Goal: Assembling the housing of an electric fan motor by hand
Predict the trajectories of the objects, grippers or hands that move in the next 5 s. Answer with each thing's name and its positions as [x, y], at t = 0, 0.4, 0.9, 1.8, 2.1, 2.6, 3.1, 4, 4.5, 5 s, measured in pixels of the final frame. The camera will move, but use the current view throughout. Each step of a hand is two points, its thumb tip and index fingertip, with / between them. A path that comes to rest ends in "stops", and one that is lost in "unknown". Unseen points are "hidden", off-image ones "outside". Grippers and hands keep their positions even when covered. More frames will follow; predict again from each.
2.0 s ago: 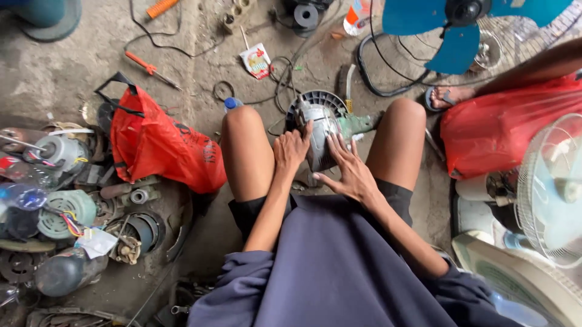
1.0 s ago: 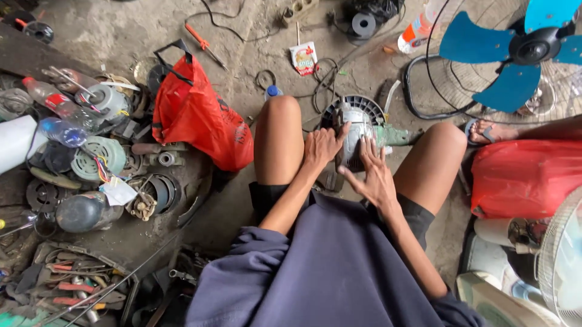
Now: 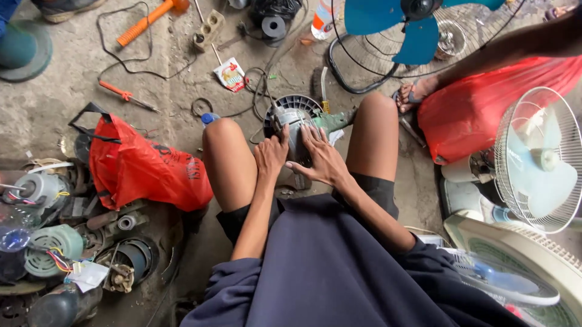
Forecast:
right hand: [288, 167]/[301, 126] [292, 176]/[304, 132] [294, 170]/[305, 134] [297, 177]/[307, 138] [301, 148]/[305, 138] [309, 148]/[310, 142] [301, 159]/[308, 135] [293, 164]/[307, 132] [291, 175]/[307, 135] [289, 172]/[304, 130]

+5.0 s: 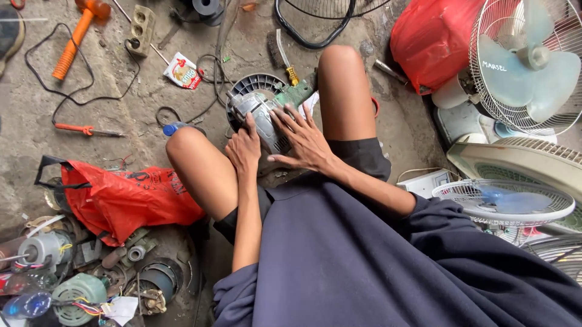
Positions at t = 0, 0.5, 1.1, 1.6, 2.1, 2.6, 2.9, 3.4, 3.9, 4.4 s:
left hand: [252, 117]/[249, 139] [251, 116]/[247, 137] [255, 116]/[250, 136] [249, 110]/[248, 136] [250, 113]/[247, 137] [252, 113]/[247, 134] [250, 118]/[247, 139] [252, 117]/[248, 139] [251, 118]/[249, 143] [252, 112]/[234, 119]
right hand: [268, 160]/[270, 112] [268, 156]/[271, 111] [269, 156]/[273, 112] [269, 159]/[273, 112] [273, 164]/[273, 116] [267, 156]/[268, 109] [270, 164]/[270, 118] [269, 162]/[271, 116] [278, 172]/[278, 126] [272, 151]/[276, 113]

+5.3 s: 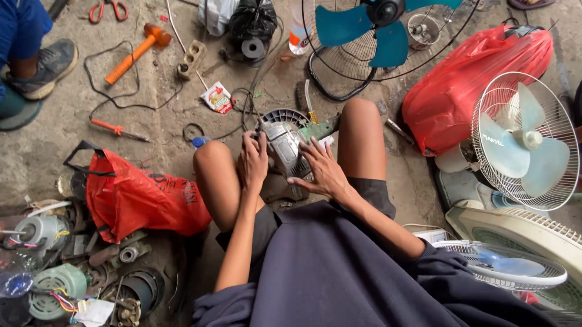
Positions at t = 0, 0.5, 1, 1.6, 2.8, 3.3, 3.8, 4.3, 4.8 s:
left hand: [264, 136]/[256, 135] [265, 136]/[263, 152] [268, 135]/[269, 159] [262, 149]/[261, 130] [269, 137]/[266, 159] [269, 136]/[265, 156] [267, 147]/[264, 167] [270, 144]/[263, 163] [264, 143]/[262, 170]
right hand: [290, 182]/[299, 151] [285, 179]/[295, 153] [283, 172]/[291, 145] [279, 169]/[288, 137] [288, 183]/[298, 157] [279, 165]/[291, 140] [287, 191]/[295, 162] [302, 177]/[302, 159] [302, 159]/[297, 147]

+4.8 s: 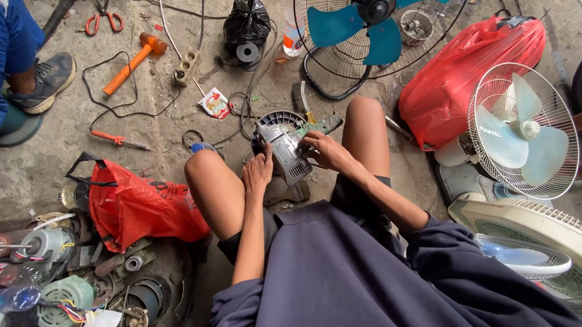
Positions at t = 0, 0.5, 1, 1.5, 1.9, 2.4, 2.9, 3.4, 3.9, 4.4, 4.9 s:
silver and green electric drill: [286, 151] [289, 147] [294, 147] [298, 134] [299, 146] [296, 145] [292, 140] [292, 144] [285, 144] [283, 146] [278, 144]
left hand: [268, 142]/[266, 169] [288, 162]/[261, 172] [291, 148]/[262, 168] [276, 164]/[256, 141] [261, 135]/[258, 146] [256, 134]/[256, 143] [284, 159]/[250, 154] [280, 160]/[261, 165] [278, 158]/[258, 158] [289, 151]/[262, 162] [290, 154]/[261, 165]
right hand: [306, 158]/[301, 146] [306, 118]/[313, 115] [313, 114]/[322, 109] [324, 110]/[327, 108] [325, 134]/[317, 127] [331, 117]/[329, 119] [306, 100]/[312, 97] [311, 101]/[319, 102] [302, 127]/[305, 123] [286, 135]/[294, 130] [288, 132]/[293, 130]

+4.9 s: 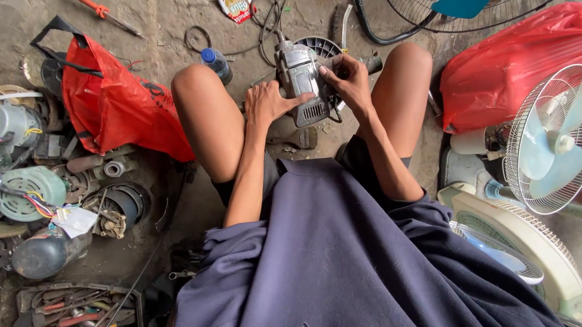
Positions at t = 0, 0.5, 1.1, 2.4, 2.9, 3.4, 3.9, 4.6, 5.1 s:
silver and green electric drill: [303, 82] [302, 82] [302, 85] [304, 91] [302, 90] [300, 89] [300, 90] [308, 90] [308, 95]
left hand: [312, 98]/[274, 100] [312, 100]/[274, 101] [295, 101]/[272, 99] [300, 105]/[275, 105] [300, 103]/[274, 104] [297, 102]/[272, 101] [295, 102]/[273, 104] [307, 106]/[281, 105] [308, 109]/[280, 107]
right hand: [319, 71]/[326, 70] [303, 66]/[316, 65] [287, 67]/[306, 69] [294, 74]/[306, 74] [292, 79]/[306, 78] [290, 74]/[305, 72] [291, 82]/[307, 79] [299, 74]/[317, 72] [297, 87]/[321, 57]

